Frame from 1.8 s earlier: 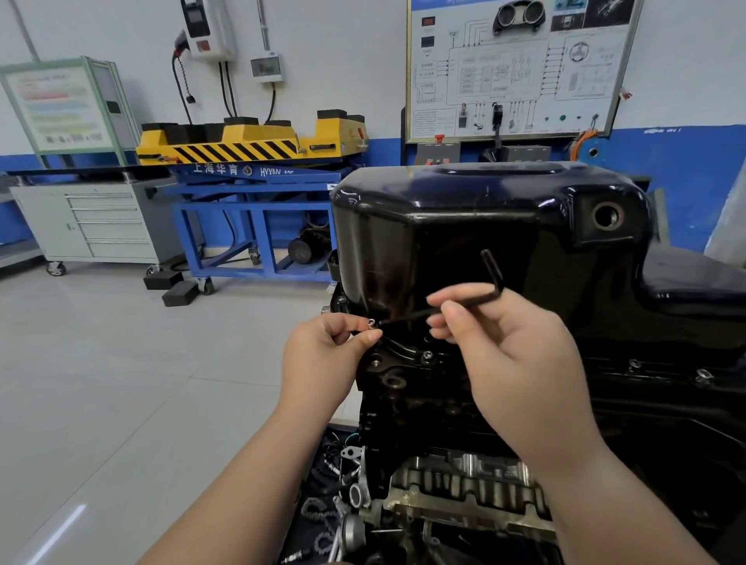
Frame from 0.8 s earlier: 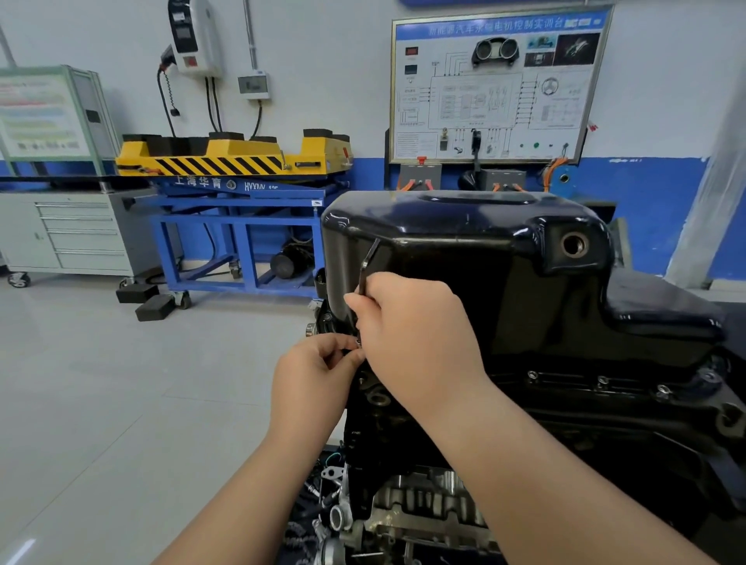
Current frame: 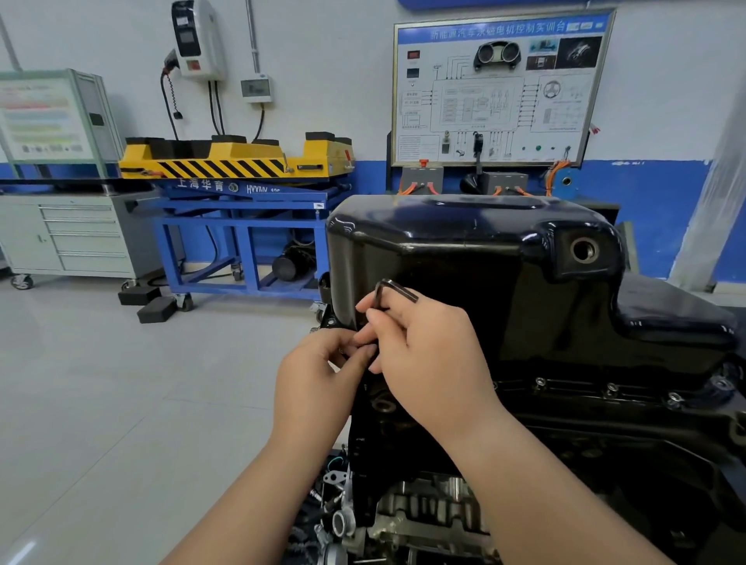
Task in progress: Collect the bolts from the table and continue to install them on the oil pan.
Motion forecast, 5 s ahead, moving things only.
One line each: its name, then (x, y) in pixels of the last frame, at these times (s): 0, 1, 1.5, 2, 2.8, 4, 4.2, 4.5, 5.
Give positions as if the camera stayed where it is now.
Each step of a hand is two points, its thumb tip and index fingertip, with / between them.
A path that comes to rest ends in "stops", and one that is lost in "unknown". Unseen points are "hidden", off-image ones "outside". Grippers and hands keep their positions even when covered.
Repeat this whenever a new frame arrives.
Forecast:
black L-shaped hex key: (377, 303) (369, 299) (346, 313) (353, 301) (355, 300) (359, 295) (358, 295) (357, 299) (352, 303)
left hand: (369, 346)/(372, 349) (368, 345)/(374, 353) (367, 344)/(360, 359) (368, 346)/(367, 351) (376, 340)/(369, 355) (378, 333)/(367, 342) (374, 325)/(366, 344) (368, 330)/(364, 344) (375, 328)/(359, 348)
right hand: (372, 310)/(355, 312) (355, 301)/(351, 311) (319, 272)/(316, 234) (324, 266)/(326, 265) (323, 265)/(339, 265) (339, 265)/(349, 273) (329, 278)/(365, 271) (336, 287)/(347, 288) (325, 305)/(354, 292)

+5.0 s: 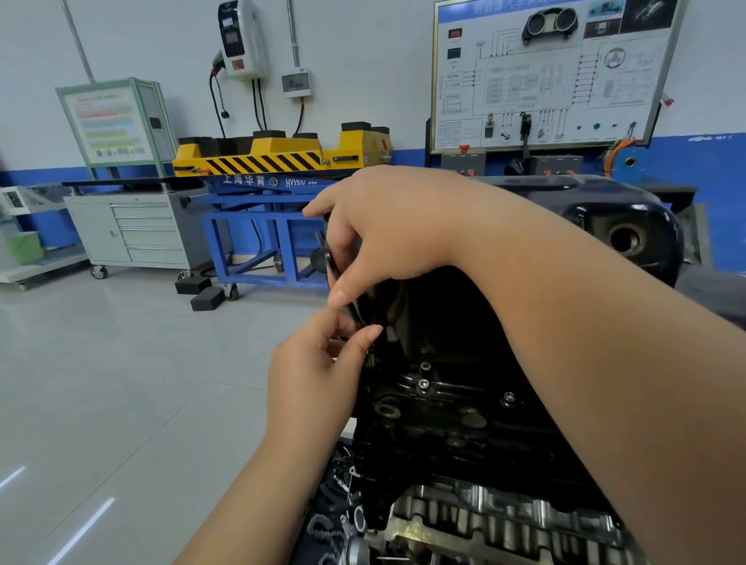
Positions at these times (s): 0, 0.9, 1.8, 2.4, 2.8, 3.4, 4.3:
left hand: (376, 325)/(358, 346) (361, 324)/(367, 338) (364, 318)/(369, 328) (366, 315)/(357, 335) (357, 318)/(363, 333) (362, 313)/(355, 332) (364, 315)/(355, 340)
right hand: (313, 300)/(344, 286) (322, 280)/(317, 285) (329, 282)/(333, 284) (323, 290)/(310, 253) (315, 288)/(326, 281) (321, 280)/(332, 269) (318, 287)/(291, 232)

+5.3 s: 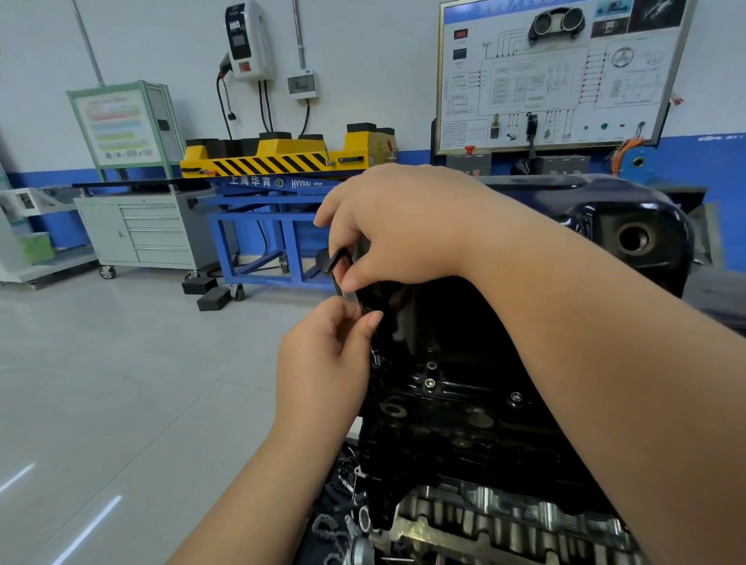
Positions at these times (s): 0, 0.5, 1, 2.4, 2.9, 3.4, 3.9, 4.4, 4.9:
black L-shaped hex key: (358, 296) (359, 298) (360, 301) (341, 297) (348, 291) (358, 295) (349, 295) (347, 298) (358, 296)
left hand: (374, 309)/(367, 330) (377, 312)/(364, 329) (374, 313)/(369, 332) (368, 314)/(352, 335) (359, 313)/(369, 332) (370, 314)/(367, 335) (368, 310)/(357, 332) (356, 312)/(372, 328) (364, 309)/(369, 334)
right hand: (330, 277)/(328, 278) (322, 293)/(338, 272) (322, 291)/(346, 274) (319, 290)/(321, 253) (268, 239)/(299, 264) (325, 264)/(332, 273) (309, 281)/(344, 274) (297, 248)/(306, 235) (331, 262)/(322, 281)

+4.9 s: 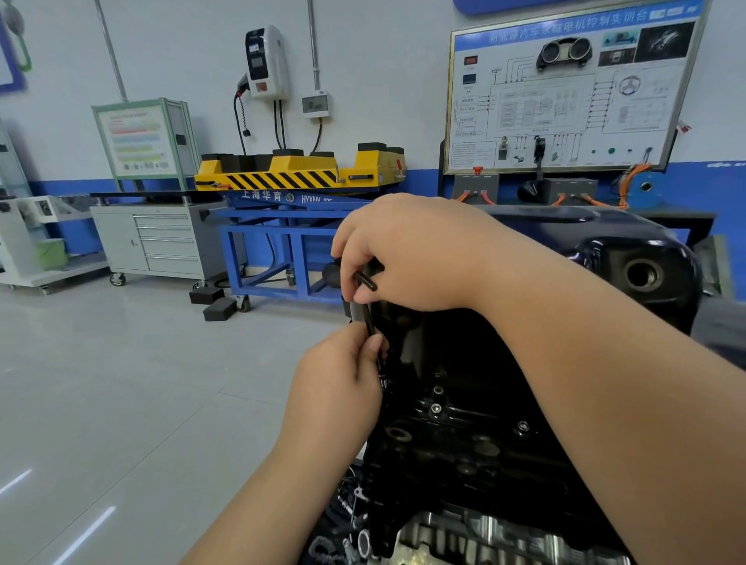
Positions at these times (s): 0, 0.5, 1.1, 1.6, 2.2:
left hand: (373, 331)/(377, 356) (383, 339)/(371, 359) (387, 335)/(376, 347) (377, 337)/(378, 357) (378, 335)/(374, 340)
right hand: (343, 286)/(334, 304) (333, 310)/(329, 270) (332, 289)/(365, 292) (341, 311)/(340, 306) (327, 316)/(358, 286)

